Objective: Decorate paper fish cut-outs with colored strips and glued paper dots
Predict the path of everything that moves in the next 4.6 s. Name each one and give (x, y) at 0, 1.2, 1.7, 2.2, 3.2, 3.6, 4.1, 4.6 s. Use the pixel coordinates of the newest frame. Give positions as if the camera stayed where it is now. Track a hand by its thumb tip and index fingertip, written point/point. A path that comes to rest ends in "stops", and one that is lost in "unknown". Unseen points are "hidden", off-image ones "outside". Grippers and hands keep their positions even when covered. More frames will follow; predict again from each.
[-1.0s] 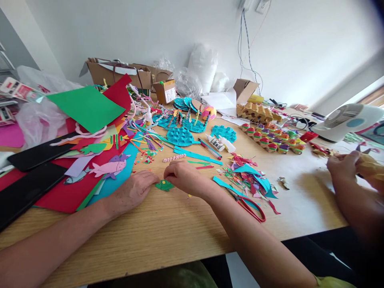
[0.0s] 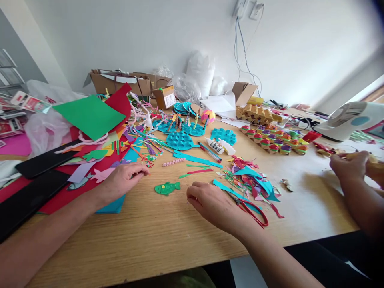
left hand: (144, 173)/(149, 175) (156, 188)/(161, 192) (156, 189)/(161, 192) (156, 189)/(160, 192) (150, 176)/(155, 178) (144, 155)/(147, 157) (151, 152)/(156, 154) (153, 154)/(157, 156)
right hand: (192, 197)/(194, 205) (167, 184)/(162, 188) (167, 184)/(162, 188) (167, 184)/(162, 187) (196, 200)/(196, 207) (194, 210)/(192, 219) (198, 218)/(198, 228) (199, 222)/(200, 232)

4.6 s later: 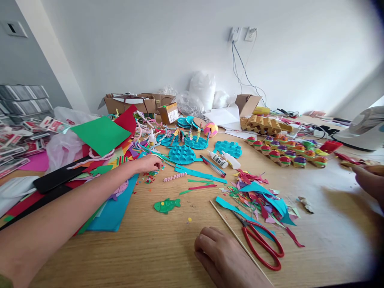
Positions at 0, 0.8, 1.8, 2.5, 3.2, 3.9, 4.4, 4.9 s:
small red paper dot: hidden hidden hidden hidden hidden (149, 171) (156, 179) (158, 182)
left hand: (155, 168)/(159, 171) (153, 166)/(157, 169) (146, 173)/(146, 176) (147, 172)/(147, 175) (147, 171)/(147, 174) (150, 173)/(150, 171) (155, 185)/(155, 180) (157, 188)/(161, 182)
right hand: (198, 247)/(199, 260) (198, 253)/(197, 264) (199, 257)/(197, 269) (196, 260)/(197, 271) (196, 261)/(196, 271) (196, 253)/(194, 263) (167, 185)/(166, 185) (160, 183)/(160, 182)

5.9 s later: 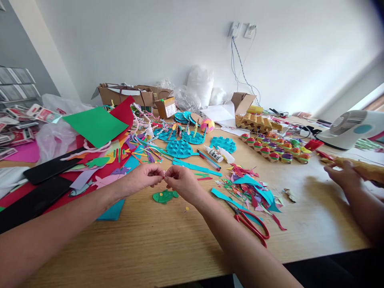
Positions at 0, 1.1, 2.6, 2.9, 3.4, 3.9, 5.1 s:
small red paper dot: (164, 177) (162, 197) hidden hidden hidden hidden hidden
left hand: (163, 180)/(162, 181) (144, 197)/(154, 202) (145, 198)/(156, 204) (146, 198)/(155, 204) (145, 198)/(157, 203) (148, 199)/(157, 203) (152, 200)/(161, 203)
right hand: (166, 179)/(165, 181) (167, 198)/(163, 198) (165, 199)/(162, 200) stops

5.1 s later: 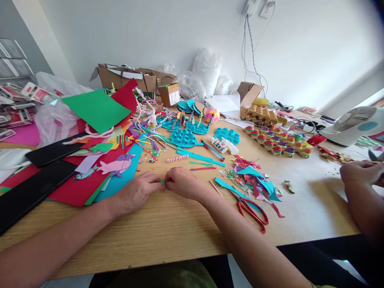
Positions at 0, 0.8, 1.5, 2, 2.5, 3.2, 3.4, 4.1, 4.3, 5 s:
left hand: (157, 187)/(167, 189) (152, 186)/(163, 189) (149, 161)/(153, 163) (148, 153)/(150, 156) (149, 151)/(152, 154) (151, 151)/(155, 154) (151, 151)/(154, 154) (154, 149)/(155, 153) (153, 149)/(154, 153) (169, 153)/(166, 153)
right hand: (169, 184)/(165, 186) (172, 179)/(167, 182) (200, 205)/(193, 208) (201, 209)/(197, 214) (201, 208)/(197, 213) (201, 209)/(197, 213) (201, 209)/(197, 214) (200, 210)/(198, 215) (200, 210)/(197, 215) (199, 189)/(195, 192)

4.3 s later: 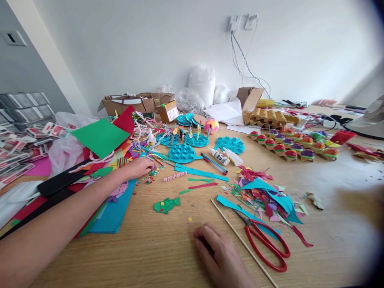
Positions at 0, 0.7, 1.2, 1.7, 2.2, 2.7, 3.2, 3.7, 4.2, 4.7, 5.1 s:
left hand: (150, 169)/(153, 172) (161, 174)/(159, 174) (168, 185)/(170, 187) (155, 174)/(156, 176) (148, 171)/(149, 174) (147, 169)/(153, 171) (142, 166)/(149, 171) (149, 173)/(151, 175) stops
right hand: (198, 239)/(194, 245) (192, 214)/(188, 217) (170, 186)/(171, 187) (170, 183)/(171, 188) (182, 209)/(179, 216) (187, 215)/(185, 224) (190, 221)/(188, 231) (190, 224)/(188, 235) (190, 227)/(188, 237) (191, 233)/(189, 242) (190, 234)/(189, 243)

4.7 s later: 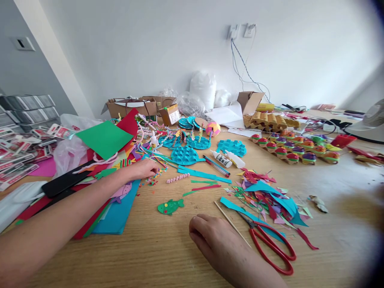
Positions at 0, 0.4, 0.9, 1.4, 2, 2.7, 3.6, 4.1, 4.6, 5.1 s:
small green paper dot: hidden hidden hidden (152, 168) (157, 172) (158, 176) (169, 202) stops
left hand: (153, 173)/(155, 176) (153, 175)/(156, 177) (152, 172)/(151, 174) (154, 172)/(151, 172) (158, 175)/(155, 174) (160, 178)/(158, 178) (158, 200)/(159, 203) (158, 204)/(159, 208) stops
right hand: (196, 235)/(194, 244) (195, 235)/(194, 244) (194, 226)/(195, 237) (169, 181)/(166, 182) (160, 175)/(159, 176) (160, 177)/(161, 179) (175, 206)/(171, 208) (172, 207)/(169, 209) (173, 206)/(171, 208) (174, 206)/(172, 206)

